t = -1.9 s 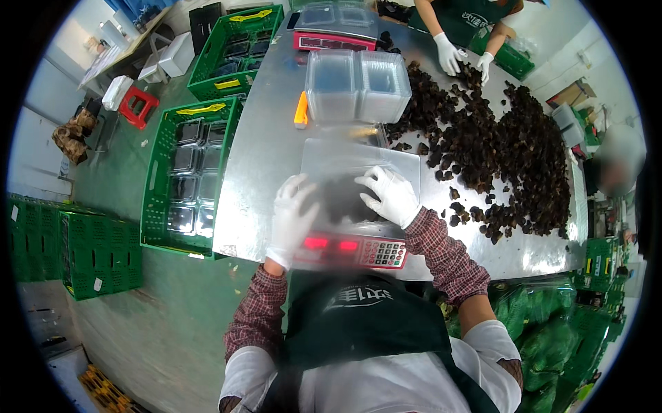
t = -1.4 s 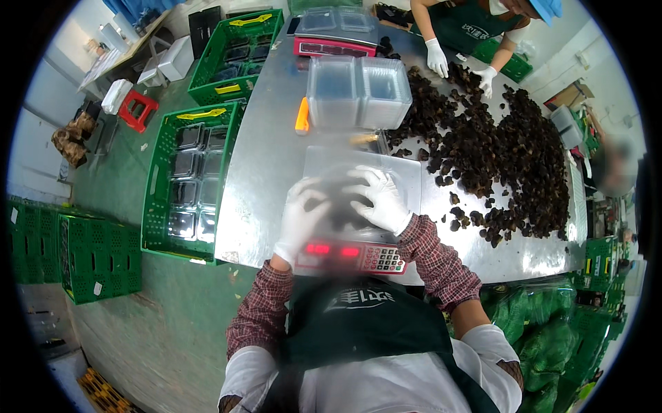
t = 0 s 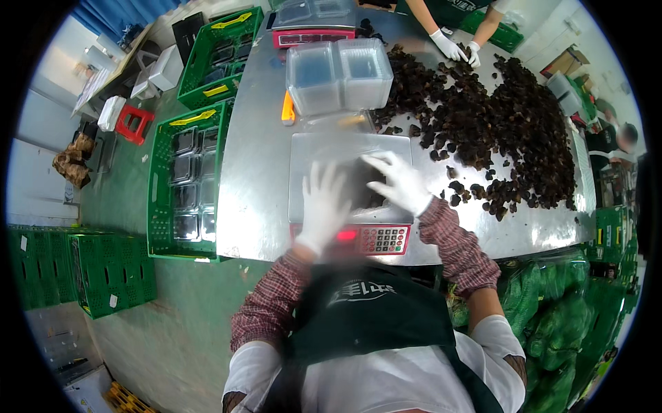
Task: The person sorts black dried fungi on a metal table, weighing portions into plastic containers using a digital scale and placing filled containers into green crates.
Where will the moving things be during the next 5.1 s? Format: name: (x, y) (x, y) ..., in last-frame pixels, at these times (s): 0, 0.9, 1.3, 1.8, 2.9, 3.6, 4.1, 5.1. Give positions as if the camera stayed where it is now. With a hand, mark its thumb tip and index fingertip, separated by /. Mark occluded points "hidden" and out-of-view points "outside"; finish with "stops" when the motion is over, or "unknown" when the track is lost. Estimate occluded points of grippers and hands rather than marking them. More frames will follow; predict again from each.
clear plastic clamshell container: (352, 186) (352, 186) (352, 186) (352, 186) (351, 187) (349, 186) (346, 191) (247, 168)
left hand: (341, 199)/(342, 171) (326, 208)/(332, 174) (324, 208)/(335, 174) (313, 213)/(310, 166) (322, 207)/(321, 199) (323, 191)/(324, 195) (298, 215)/(298, 204) (216, 202)/(214, 188)
right hand: (374, 182)/(365, 158) (358, 194)/(353, 167) (451, 193)/(454, 185) (354, 185)/(351, 173) (385, 163)/(389, 132) (379, 145)/(378, 118) (400, 196)/(390, 182) (344, 127)/(336, 107)

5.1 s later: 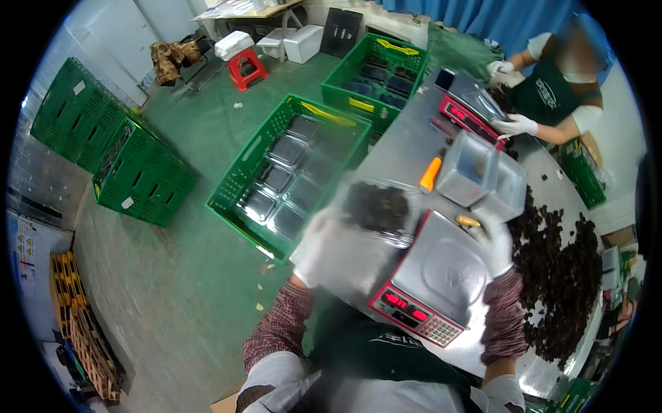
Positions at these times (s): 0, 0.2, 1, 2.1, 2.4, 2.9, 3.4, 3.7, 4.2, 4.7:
clear plastic clamshell container: (376, 210) (293, 191) hidden hidden hidden hidden hidden hidden hidden hidden
clear plastic clamshell container: (486, 173) (486, 173) (454, 261) (461, 264) stops
small handful of black fungi: hidden hidden hidden hidden hidden (504, 317) (521, 309) (477, 275) (449, 278) (478, 289)
handful of black fungi: hidden hidden hidden (523, 329) (523, 331) (514, 330) (535, 330) (529, 310) (457, 282) (480, 296)
left hand: (337, 223)/(339, 208) (265, 196)/(268, 189) (428, 250)/(444, 225) (484, 338)/(502, 317) (496, 329)/(510, 321) (492, 331)/(495, 325) (521, 294)/(518, 301) (475, 254)/(474, 263) (446, 268)/(446, 257) (486, 335)/(501, 321)
right hand: (473, 231)/(478, 212) (512, 217)/(514, 208) (423, 276)/(439, 260) (515, 328)/(524, 324) (502, 335)/(521, 322) (500, 332)/(510, 323) (541, 321)/(535, 318) (535, 293)/(527, 289) (433, 287)/(456, 258) (503, 322)/(516, 313)

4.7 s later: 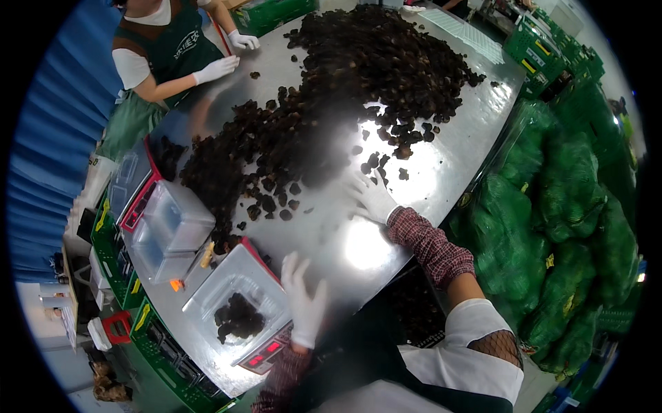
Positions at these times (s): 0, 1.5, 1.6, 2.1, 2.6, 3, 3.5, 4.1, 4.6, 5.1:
left hand: (322, 282)/(309, 261) (307, 183)/(294, 149) (306, 181)/(295, 147) (307, 181)/(294, 152) (307, 183)/(293, 152) (305, 184)/(293, 153) (303, 189)/(295, 160) stops
right hand: (352, 207)/(346, 186) (319, 184)/(310, 168) (321, 223)/(312, 212) (408, 283)/(404, 275) (403, 288)/(392, 279) (385, 292)/(380, 282) (372, 156)/(375, 154) (376, 242)/(367, 227) (392, 194)/(390, 188) (364, 248)/(366, 235)

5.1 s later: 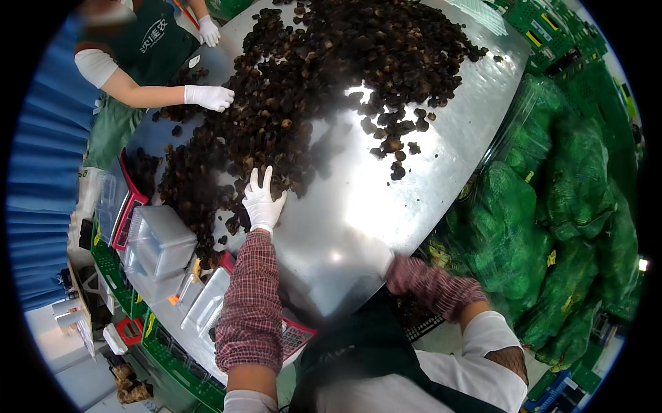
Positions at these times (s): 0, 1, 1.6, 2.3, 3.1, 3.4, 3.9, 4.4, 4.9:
double handful of black fungi: hidden hidden (308, 252) (307, 266) (306, 266) (291, 275) (273, 306) stops
left hand: (283, 195)/(268, 166) (292, 214)/(277, 192) (334, 283)/(307, 260) (325, 290)/(301, 270) (320, 255)/(297, 241) (333, 277)/(309, 262) (314, 280)/(276, 276) (320, 284)/(283, 284) (325, 296)/(285, 291)
right hand: (351, 253)/(353, 238) (348, 228)/(345, 209) (274, 201)/(269, 186) (314, 241)/(309, 230) (331, 190)/(319, 178) (311, 222)/(311, 219) (364, 241)/(359, 232) (321, 215)/(316, 211) (367, 248)/(367, 243)

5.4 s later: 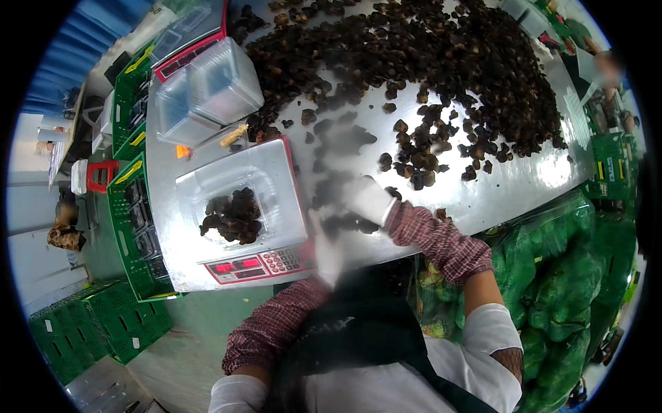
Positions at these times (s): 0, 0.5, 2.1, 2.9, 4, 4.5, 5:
double handful of black fungi: (337, 204) (336, 194) (354, 207) (363, 207) (233, 219) stops
left hand: (337, 235)/(309, 210) (335, 239)/(312, 206) (332, 186)/(320, 164) (359, 193)/(356, 184) (217, 233)/(204, 207) (191, 234)/(183, 210) (211, 220)/(202, 193)
right hand: (349, 205)/(348, 200) (345, 218)/(335, 213) (350, 188)/(343, 171) (363, 217)/(360, 185) (256, 208)/(244, 192) (345, 150)/(342, 136) (237, 188)/(230, 173)

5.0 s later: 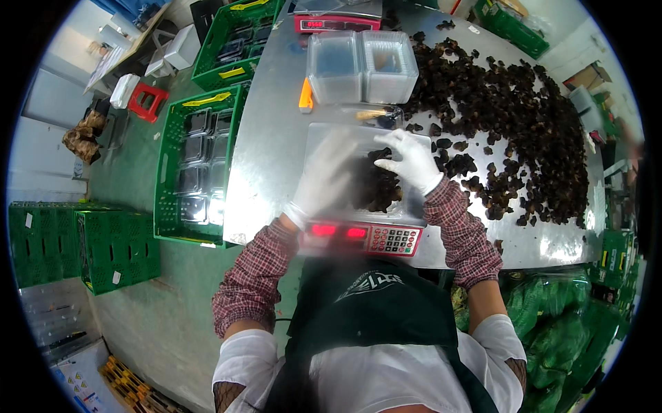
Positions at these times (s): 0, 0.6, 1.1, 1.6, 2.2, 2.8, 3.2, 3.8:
left hand: (343, 176)/(356, 146) (348, 197)/(352, 181) (325, 189)/(331, 174) (299, 177)/(303, 167) (296, 187)/(296, 169) (282, 210)/(272, 192) (255, 204)/(255, 199) (310, 132)/(326, 122)
right hand: (382, 159)/(380, 143) (460, 250)/(462, 245) (447, 170)/(446, 161) (411, 170)/(402, 158) (403, 157)/(396, 144) (352, 188)/(357, 184) (453, 196)/(459, 201) (499, 244)/(499, 235)

